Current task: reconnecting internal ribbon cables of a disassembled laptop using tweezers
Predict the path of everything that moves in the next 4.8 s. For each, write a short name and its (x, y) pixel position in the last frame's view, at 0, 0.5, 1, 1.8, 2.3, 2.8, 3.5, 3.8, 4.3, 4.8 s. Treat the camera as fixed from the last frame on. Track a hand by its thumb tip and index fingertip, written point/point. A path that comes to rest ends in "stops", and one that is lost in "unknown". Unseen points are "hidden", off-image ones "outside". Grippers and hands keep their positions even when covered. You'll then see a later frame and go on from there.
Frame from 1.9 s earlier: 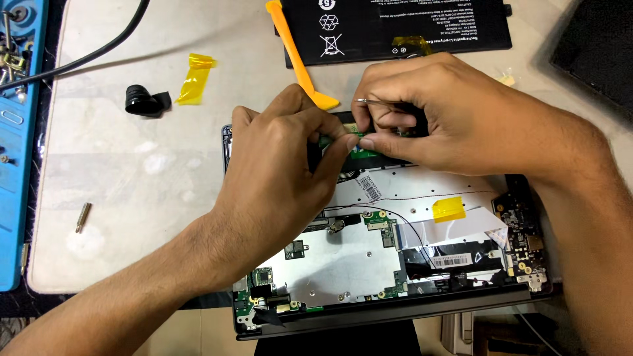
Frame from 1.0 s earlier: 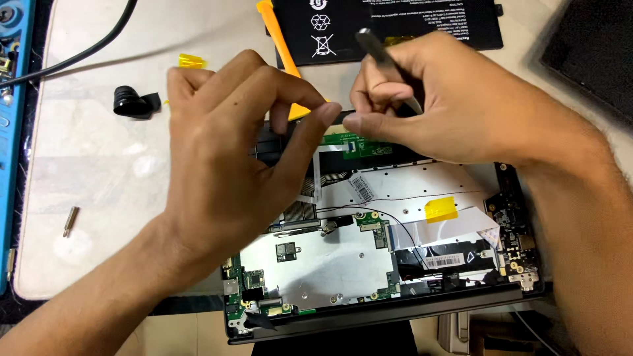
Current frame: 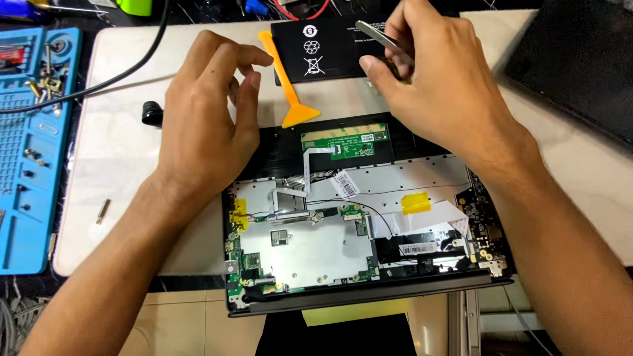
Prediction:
metal tweezers: (386, 44) (373, 88) (360, 108) (366, 107) (377, 109) (387, 111) stops
orange plastic spudger: (285, 81) (285, 81) (285, 81) (262, 75) (263, 43) (259, 51) (259, 79) stops
left hand: (245, 75)/(266, 64) (300, 224)/(310, 189) (301, 222)/(303, 203) (285, 115)/(289, 111) (285, 92)/(287, 89) (300, 103)/(307, 100) (329, 157)/(348, 135) (349, 158)/(364, 136) (379, 213)/(396, 185) (377, 278)/(397, 252)
right hand: (371, 63)/(396, 52) (373, 103)/(358, 85) (380, 115)/(366, 103) (393, 131)/(382, 111) (377, 131)/(339, 143) (412, 133)/(358, 140) (458, 155)/(396, 145) (474, 177)/(414, 169) (492, 199)/(446, 185) (428, 268)/(403, 250)

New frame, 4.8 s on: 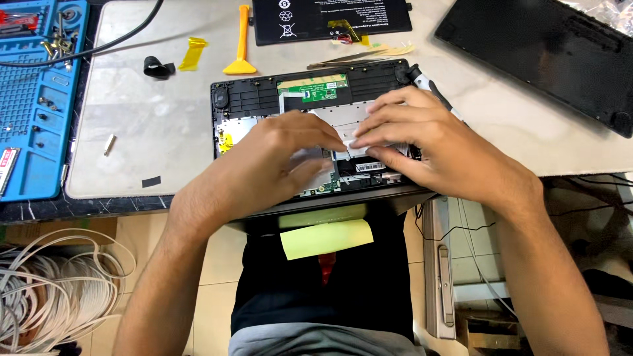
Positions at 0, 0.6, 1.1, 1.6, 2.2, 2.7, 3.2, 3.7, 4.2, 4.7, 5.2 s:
long strip of yellow tape: (193, 54) (193, 54) (193, 54) (193, 54) (193, 54) (193, 54) (193, 54) (205, 58) (290, 105) (339, 120) (403, 138)
left hand: (331, 164)/(346, 148) (331, 177)/(342, 149) (366, 184)/(380, 151) (380, 179)/(391, 147) (388, 175)/(399, 147) (382, 162)/(394, 147) (189, 48)/(204, 16) (172, 55)/(196, 28) (269, 93)/(286, 74) (325, 111)/(333, 90) (411, 164)/(409, 128)
right hand: (369, 159)/(352, 149) (394, 163)/(382, 136) (470, 149)/(406, 119) (469, 131)/(411, 120) (460, 129)/(417, 117) (411, 146)/(388, 134) (396, 140)/(372, 127) (341, 143)/(310, 126) (273, 119)/(293, 84) (351, 132)/(352, 119) (421, 144)/(423, 130)

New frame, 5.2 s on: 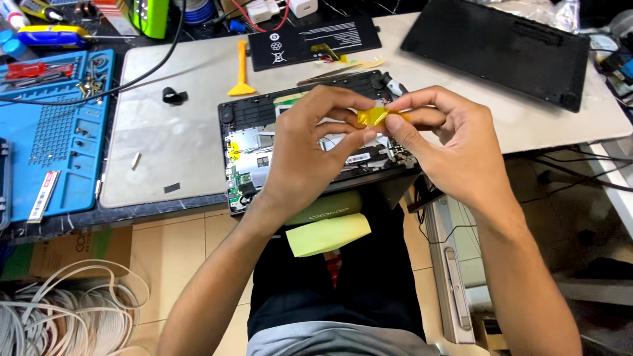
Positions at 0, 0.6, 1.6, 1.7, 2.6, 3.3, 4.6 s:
long strip of yellow tape: (372, 117) (398, 116) (367, 111) (365, 112) (365, 117) (384, 121) (384, 132)
left hand: (379, 134)/(373, 106) (384, 122)/(389, 109) (362, 119)/(365, 105) (356, 116)/(362, 108) (340, 110)/(356, 104) (366, 100)/(364, 108) (374, 112)/(367, 113)
right hand: (386, 120)/(387, 111) (401, 121)/(403, 113) (378, 126)/(385, 122) (377, 126)/(384, 122) (389, 129)/(396, 123) (402, 138)/(404, 126) (398, 142)/(406, 138)

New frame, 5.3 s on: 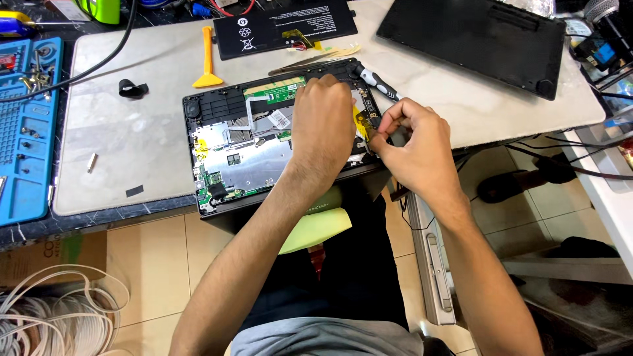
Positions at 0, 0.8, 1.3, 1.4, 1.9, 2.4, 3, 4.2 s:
long strip of yellow tape: (361, 125) (363, 127) (359, 122) (359, 123) (354, 116) (365, 139) (350, 118) (350, 118)
left hand: (353, 102)/(343, 99) (361, 125)/(353, 115) (370, 133)/(350, 114) (370, 136)/(350, 114) (369, 135)/(350, 108) (359, 141)/(363, 120) (225, 134)/(239, 121) (286, 162)/(291, 149)
right hand: (371, 137)/(381, 133) (382, 152)/(392, 146) (382, 125)/(382, 113) (383, 120)/(367, 107) (393, 129)/(359, 125) (414, 126)/(341, 107) (352, 109)/(323, 106) (313, 169)/(306, 157)

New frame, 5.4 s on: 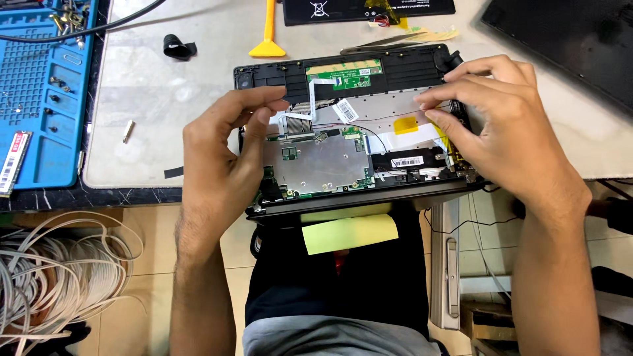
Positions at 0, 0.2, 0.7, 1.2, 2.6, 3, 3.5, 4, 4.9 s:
long strip of yellow tape: (443, 136) (443, 136) (443, 136) (443, 136) (439, 116) (440, 118) stops
left hand: (264, 109)/(282, 93) (269, 111)/(285, 95) (287, 123)/(302, 105) (420, 168)/(421, 130) (444, 163)/(441, 131) (437, 164)/(437, 132) (437, 158)/(421, 129) (436, 156)/(420, 129) (430, 136)/(421, 112)
right hand: (425, 115)/(420, 106) (432, 113)/(430, 102) (482, 109)/(447, 94) (485, 126)/(442, 117) (489, 112)/(449, 105) (489, 113)/(454, 112) (484, 116)/(455, 111) (446, 106)/(436, 93) (453, 112)/(442, 106)

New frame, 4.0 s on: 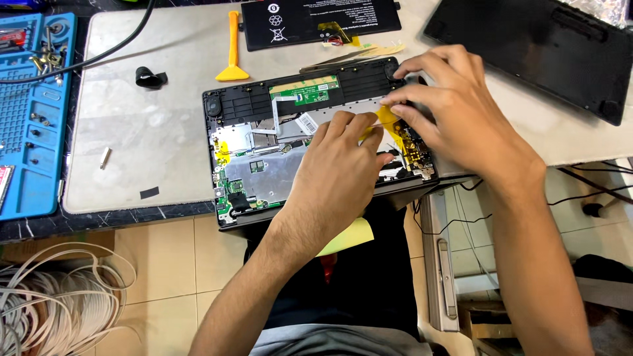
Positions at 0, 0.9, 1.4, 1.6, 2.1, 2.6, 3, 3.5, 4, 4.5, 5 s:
left hand: (391, 157)/(375, 134) (385, 140)/(375, 118) (350, 134)/(374, 116) (348, 133)/(376, 109) (347, 141)/(375, 110) (356, 145)/(384, 111) (362, 144)/(377, 137) (367, 136)/(379, 129) (361, 139)/(374, 138) (353, 140)/(389, 120) (359, 136)/(382, 124)
right hand: (394, 111)/(385, 100) (402, 117)/(392, 112) (387, 110)/(389, 105) (385, 101)/(390, 104) (392, 106)/(397, 113) (414, 112)/(413, 113) (415, 112)/(416, 112) (415, 112)/(417, 114) (409, 113)/(412, 112) (395, 111)/(397, 101) (394, 104)/(396, 102)

